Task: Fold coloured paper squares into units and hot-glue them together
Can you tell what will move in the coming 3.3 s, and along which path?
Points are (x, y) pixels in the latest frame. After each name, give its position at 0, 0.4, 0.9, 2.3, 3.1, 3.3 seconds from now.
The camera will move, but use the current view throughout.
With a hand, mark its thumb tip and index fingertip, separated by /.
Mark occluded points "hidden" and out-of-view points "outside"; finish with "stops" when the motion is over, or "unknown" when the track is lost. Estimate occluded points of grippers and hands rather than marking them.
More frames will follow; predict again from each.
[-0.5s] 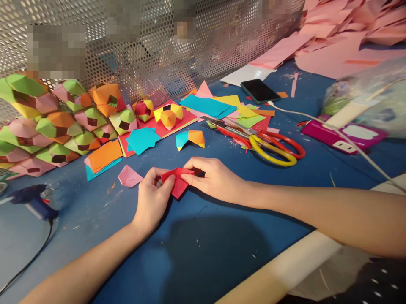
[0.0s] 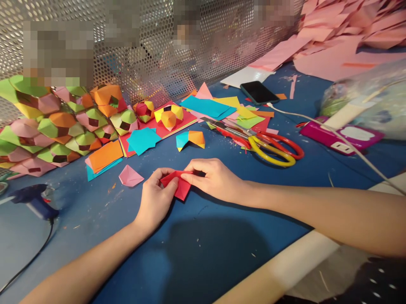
red folded paper unit: (179, 184) (183, 184) (181, 183) (188, 191) (180, 182) (178, 181)
left hand: (176, 178)/(176, 176) (182, 179)/(182, 175) (179, 175)/(178, 174) (184, 180)/(183, 185) (177, 176)/(178, 177) (176, 177)/(178, 177)
right hand: (184, 176)/(186, 180) (188, 170)/(189, 177) (187, 170)/(190, 177) (182, 174)/(193, 183) (183, 176)/(198, 186) (180, 181)/(200, 187)

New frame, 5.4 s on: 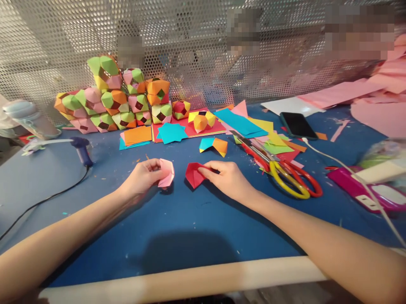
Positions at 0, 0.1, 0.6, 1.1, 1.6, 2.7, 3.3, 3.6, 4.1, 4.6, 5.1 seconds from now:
red folded paper unit: (194, 175) (194, 175) (190, 174) (195, 181) (203, 176) (187, 190) (182, 188) (177, 187) (179, 185) (180, 184) (186, 174)
pink folded paper unit: hidden (174, 181) (187, 191) (193, 202) (182, 185) hidden (188, 195) (187, 193) (185, 189) (179, 176) (171, 177)
right hand: (200, 169)/(201, 177) (200, 170)/(201, 178) (194, 179)/(196, 184) (197, 176)/(193, 180) (203, 168)/(203, 168) (189, 181)/(196, 187) (187, 182)/(189, 182) (183, 187)/(187, 185) (186, 180)/(191, 183) (189, 178)/(193, 181) (195, 170)/(201, 174)

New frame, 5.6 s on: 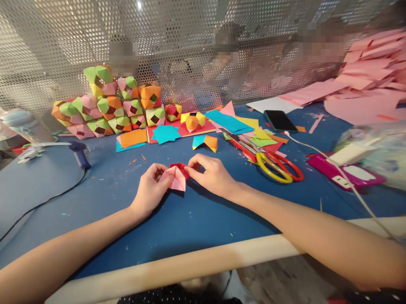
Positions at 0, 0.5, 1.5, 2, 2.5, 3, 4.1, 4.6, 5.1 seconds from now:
red folded paper unit: (181, 168) (177, 173) (176, 173) (178, 171) (184, 179) (173, 170) (172, 178) (172, 173) (184, 182)
pink folded paper unit: (176, 178) (178, 183) (174, 179) (173, 179) (179, 182) (166, 174) (176, 185) (177, 183) (180, 187)
left hand: (173, 174)/(169, 174) (176, 180)/(171, 171) (172, 179)/(174, 170) (173, 176)/(172, 175) (178, 178)/(178, 175) (169, 172)/(166, 169) (178, 175)/(174, 181) (175, 173)/(178, 178) (179, 178)/(180, 184)
right hand: (187, 167)/(191, 171) (187, 175)/(191, 178) (180, 174)/(188, 178) (179, 175)/(188, 179) (185, 174)/(186, 177) (180, 175)/(185, 179) (178, 174)/(180, 179) (180, 171)/(180, 178) (184, 173)/(179, 176)

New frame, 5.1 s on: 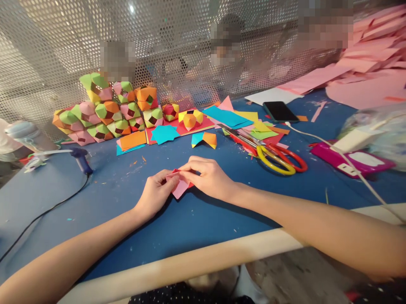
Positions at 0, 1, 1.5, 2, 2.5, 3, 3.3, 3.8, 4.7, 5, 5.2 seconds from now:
red folded paper unit: (184, 181) (181, 188) (174, 204) (154, 209) (149, 210) (128, 183) (132, 181) (133, 182) (145, 189) stops
pink folded paper unit: (180, 186) (176, 186) (169, 194) (150, 202) (145, 201) (124, 183) (127, 181) (127, 183) (139, 190) stops
blue hot glue gun: (81, 158) (81, 158) (81, 158) (81, 158) (91, 161) (145, 160) (152, 162) (145, 176) (148, 164) stops
left hand: (179, 177)/(180, 183) (170, 185)/(172, 190) (162, 196)/(156, 202) (143, 208)/(148, 201) (138, 206)/(141, 203) (123, 189)/(124, 184) (125, 186)/(128, 181) (126, 187)/(132, 183) (136, 193)/(143, 188) stops
right hand: (183, 172)/(179, 175) (179, 180)/(185, 188) unknown

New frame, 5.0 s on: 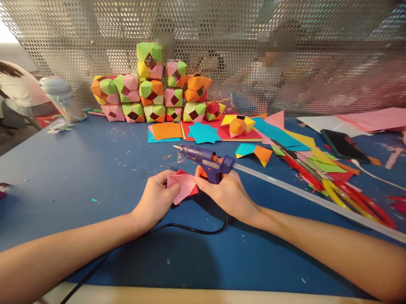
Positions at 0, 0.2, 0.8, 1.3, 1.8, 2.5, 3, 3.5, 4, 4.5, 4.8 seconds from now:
red folded paper unit: (191, 188) (193, 191) (196, 193) (173, 175) (177, 180) stops
pink folded paper unit: (183, 187) (184, 190) (186, 191) (165, 174) (168, 179) stops
blue hot glue gun: (207, 160) (205, 162) (208, 163) (207, 174) (198, 178) (199, 179) (199, 179) (195, 181) (198, 179) stops
left hand: (177, 189)/(184, 189) (179, 189)/(186, 188) (182, 183)/(182, 189) (161, 172)/(163, 175) (164, 173)/(167, 177) stops
right hand: (195, 177)/(196, 180) (193, 178)/(195, 180) (196, 176)/(196, 178) (200, 186)/(204, 184) (196, 188)/(202, 188) (197, 188)/(201, 188) (197, 187)/(203, 189) (196, 189)/(203, 191) (198, 188)/(205, 191) stops

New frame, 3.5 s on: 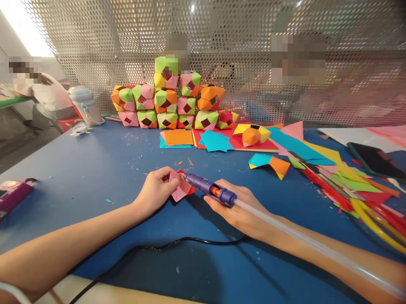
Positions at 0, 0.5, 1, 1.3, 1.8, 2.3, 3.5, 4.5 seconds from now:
red folded paper unit: (188, 187) (188, 185) (189, 187) (189, 186) (189, 190) (187, 185) (208, 208) (211, 216)
pink folded paper unit: (180, 186) (180, 184) (180, 186) (180, 185) (182, 188) (180, 182) (198, 204) (199, 212)
blue hot glue gun: (209, 188) (212, 186) (213, 186) (215, 185) (212, 187) (218, 167) stops
left hand: (178, 179)/(179, 184) (175, 180)/(178, 182) (177, 180)/(179, 183) (177, 180)/(179, 183) (180, 180)/(181, 185) (175, 179)/(176, 181) (199, 192)/(198, 195) (198, 194)/(198, 203)
right hand: (209, 197)/(216, 200) (211, 196)/(219, 200) (211, 194)/(221, 200) (211, 195)/(221, 200) (211, 195)/(220, 200) (213, 176)/(207, 171) (202, 196)/(208, 200) (205, 201)/(206, 199)

